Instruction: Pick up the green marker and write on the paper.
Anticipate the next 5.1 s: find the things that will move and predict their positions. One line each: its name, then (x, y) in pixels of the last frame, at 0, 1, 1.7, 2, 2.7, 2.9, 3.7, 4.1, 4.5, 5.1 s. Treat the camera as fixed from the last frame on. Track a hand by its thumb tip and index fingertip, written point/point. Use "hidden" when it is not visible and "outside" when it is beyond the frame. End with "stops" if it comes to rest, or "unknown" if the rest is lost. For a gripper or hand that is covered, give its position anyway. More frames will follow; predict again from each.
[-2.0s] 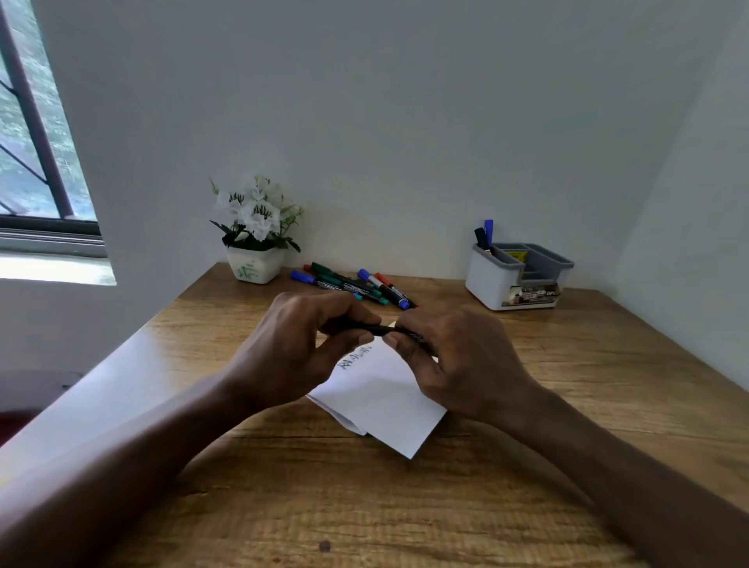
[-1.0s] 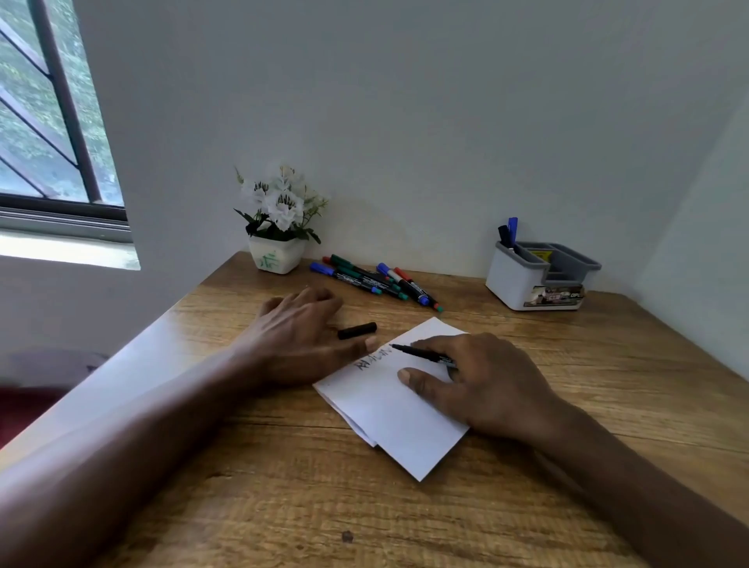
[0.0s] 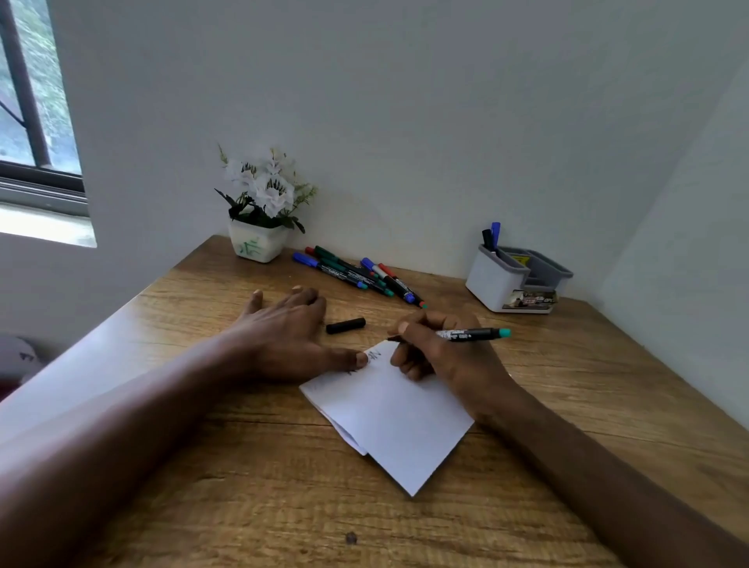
black marker with green end: (456, 335) (437, 317) (440, 317) (444, 316) (445, 311) (452, 309) (443, 308) (446, 309) (452, 308) (456, 307)
right hand: (398, 323)/(391, 328) (388, 336)/(397, 345) (390, 335)/(397, 345) (393, 332)/(400, 341) (397, 328)/(404, 339) (402, 321)/(407, 333) (398, 327)/(406, 340) (399, 324)/(403, 335) (404, 320)/(409, 336) (410, 317)/(410, 329)

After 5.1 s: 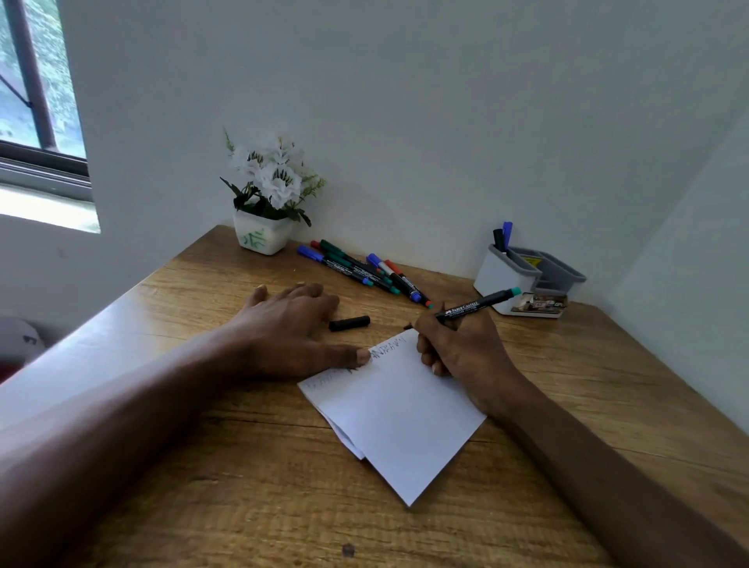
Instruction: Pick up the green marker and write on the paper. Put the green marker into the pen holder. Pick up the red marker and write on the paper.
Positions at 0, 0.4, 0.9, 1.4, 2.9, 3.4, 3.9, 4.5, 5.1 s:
black marker with green end: (465, 309) (469, 315) (448, 308) (475, 304) (519, 244) (511, 248) hidden hidden hidden
black marker cap: (350, 323) (352, 319) (389, 300) (390, 297) (521, 213) (508, 234) hidden hidden hidden
red marker with black barrel: (408, 283) (408, 283) (408, 283) (408, 283) (408, 283) (408, 283) (408, 283) (415, 280) (428, 291)
left hand: (368, 346)/(344, 295) (359, 320)/(360, 307) (383, 300)/(393, 291) (397, 301)/(407, 293) (371, 322)/(359, 289) (368, 324)/(360, 287) (367, 324)/(360, 285) (366, 326)/(358, 285) (384, 301)/(387, 226)
right hand: (416, 318)/(416, 330) (453, 300)/(417, 300) (454, 301)/(431, 301) (446, 289)/(439, 299) (517, 248)/(526, 244) (523, 232)/(524, 236) (416, 274)/(412, 271) (401, 269)/(415, 271) (413, 286)/(410, 263)

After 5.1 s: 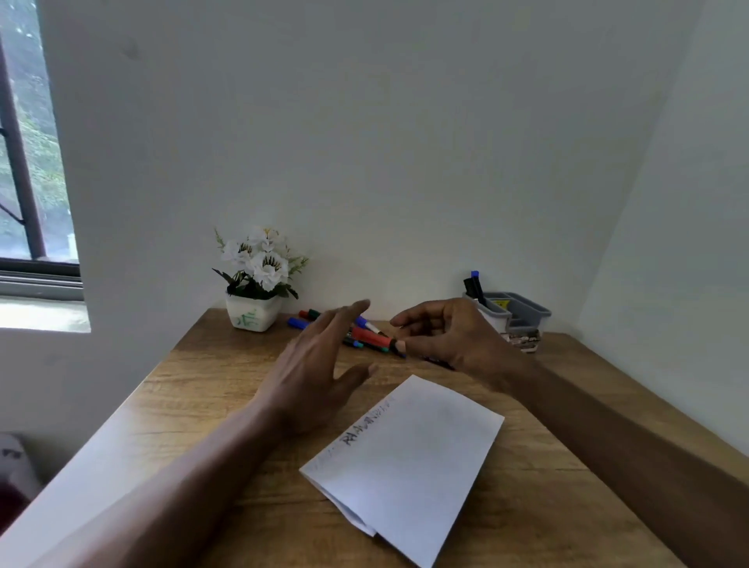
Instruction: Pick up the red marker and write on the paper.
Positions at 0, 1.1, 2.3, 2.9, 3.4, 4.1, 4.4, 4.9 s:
red marker with black barrel: (415, 353) (450, 378) (457, 379) (456, 376) (440, 363) (430, 366) (433, 363) (441, 380)
red marker cap: (370, 337) (364, 372) (348, 384) stops
left hand: (378, 365)/(371, 298) (365, 365)/(382, 367) (381, 390)/(332, 348) (378, 406)/(337, 353) (381, 407)/(346, 353) stops
right hand: (401, 348)/(395, 326) (424, 371)/(428, 379) (427, 374)/(405, 363) (413, 354)/(397, 373) (397, 388)/(399, 392) (393, 393)/(398, 395) (395, 392)/(401, 397) (403, 394)/(404, 392)

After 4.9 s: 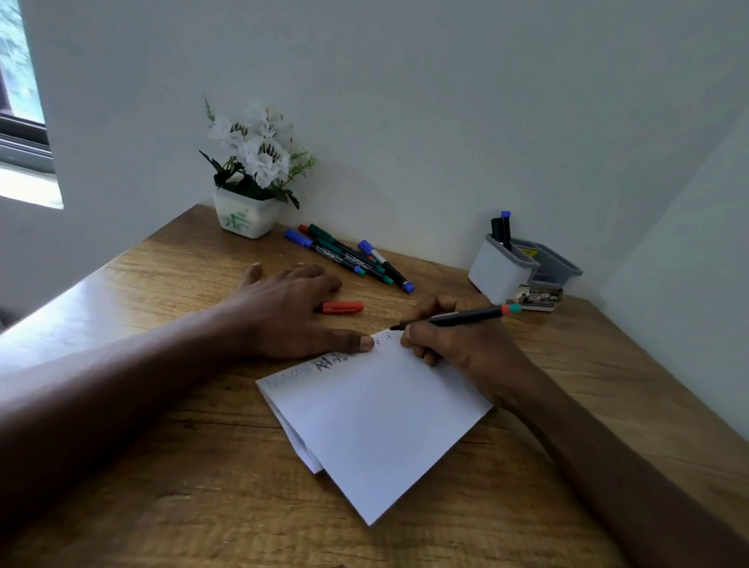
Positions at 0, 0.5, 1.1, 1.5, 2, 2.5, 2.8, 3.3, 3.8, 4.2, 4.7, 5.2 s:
red marker with black barrel: (456, 317) (456, 307) (459, 308) (460, 305) (462, 304) (468, 303) (468, 303) (489, 305) (477, 301) (471, 299) (475, 307) (511, 271)
red marker cap: (342, 307) (342, 307) (342, 307) (342, 307) (342, 307) (342, 307) (342, 307) (350, 313) (385, 285) (379, 276) (400, 299) (483, 226)
left hand: (372, 337)/(344, 280) (371, 337)/(344, 281) (373, 336)/(347, 283) (372, 336)/(346, 283) (372, 336)/(346, 282) (373, 337)/(347, 282) (375, 335)/(346, 283) (357, 312)/(354, 298) (380, 294)/(387, 284) (387, 278)/(385, 273) (394, 303)/(400, 295) (365, 308)/(341, 273)
right hand: (404, 329)/(406, 326) (407, 319)/(412, 329) (409, 318)/(416, 328) (412, 316)/(417, 331) (415, 314)/(420, 326) (418, 316)/(426, 327) (418, 314)/(423, 323) (459, 284)/(436, 282) (471, 293)/(440, 287) (472, 297)/(446, 289) (439, 299)/(438, 305) (528, 244)/(489, 233)

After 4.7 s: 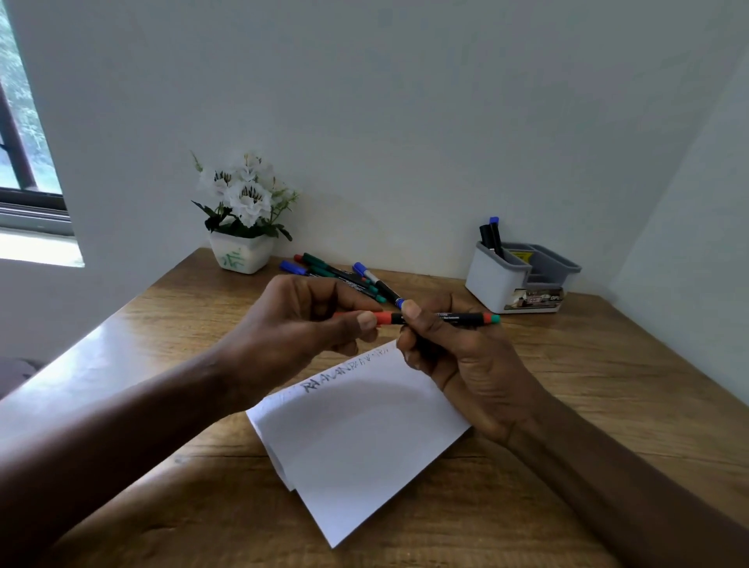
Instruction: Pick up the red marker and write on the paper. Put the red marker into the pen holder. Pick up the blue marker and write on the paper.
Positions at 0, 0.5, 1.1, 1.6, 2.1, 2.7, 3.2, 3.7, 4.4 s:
red marker with black barrel: (445, 319) (482, 279) (528, 210) (496, 249) stops
red marker cap: (374, 319) (450, 238) (545, 170) (488, 231) stops
thick blue permanent marker: (382, 287) (382, 287) (382, 287) (382, 287) (382, 287) (387, 254) (415, 328) (401, 343) (388, 370)
blue marker cap: (359, 268) (359, 268) (359, 268) (359, 268) (359, 268) (361, 223) (369, 314) (370, 333) (339, 331)
left hand: (365, 323)/(376, 314) (346, 331)/(330, 298) (349, 341)/(338, 298) (349, 341)/(338, 299) (349, 342)/(337, 299) (347, 336)/(335, 275) (359, 317)/(368, 291) (374, 329)/(381, 328) (342, 332)/(330, 319)
right hand: (409, 315)/(406, 321) (497, 250)/(459, 243) (521, 209)/(529, 199) (509, 252)/(508, 254) (370, 259)/(386, 269) (373, 236)/(387, 245) (391, 327)/(389, 308) (385, 348)/(386, 332) (342, 405)/(365, 344)

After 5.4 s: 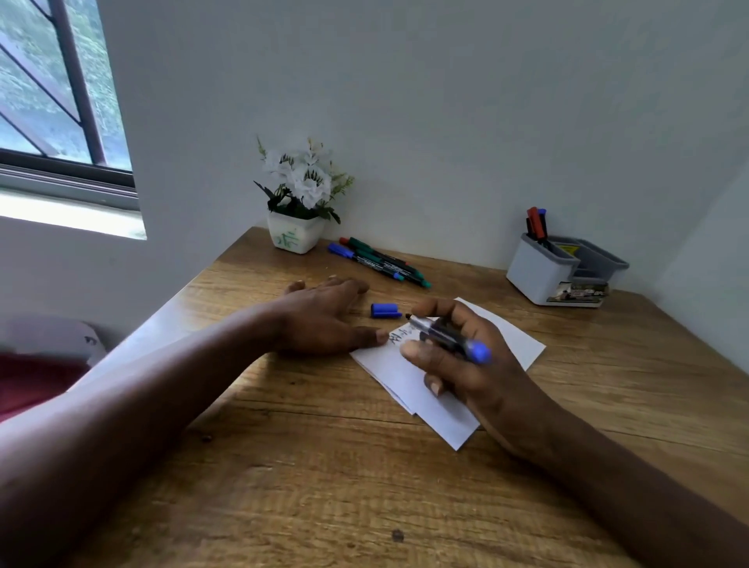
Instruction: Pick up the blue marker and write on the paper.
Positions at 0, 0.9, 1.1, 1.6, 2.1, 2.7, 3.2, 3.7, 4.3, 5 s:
thick blue permanent marker: (445, 336) (438, 338) (439, 339) (439, 338) (445, 335) (448, 332) (443, 335) (446, 333) (459, 329) (474, 308)
left hand: (388, 331)/(373, 283) (386, 333)/(374, 285) (386, 333)/(373, 287) (387, 333)/(374, 288) (386, 333)/(374, 287) (387, 333)/(375, 286) (385, 332)/(374, 284) (386, 332)/(374, 286) (386, 332)/(374, 286) (395, 304)/(387, 274)
right hand: (395, 352)/(404, 320) (385, 358)/(395, 361) (386, 357)/(403, 364) (388, 352)/(402, 360) (391, 349)/(406, 358) (395, 343)/(411, 355) (392, 347)/(408, 354) (397, 345)/(409, 350) (409, 338)/(419, 348) (447, 302)/(426, 304)

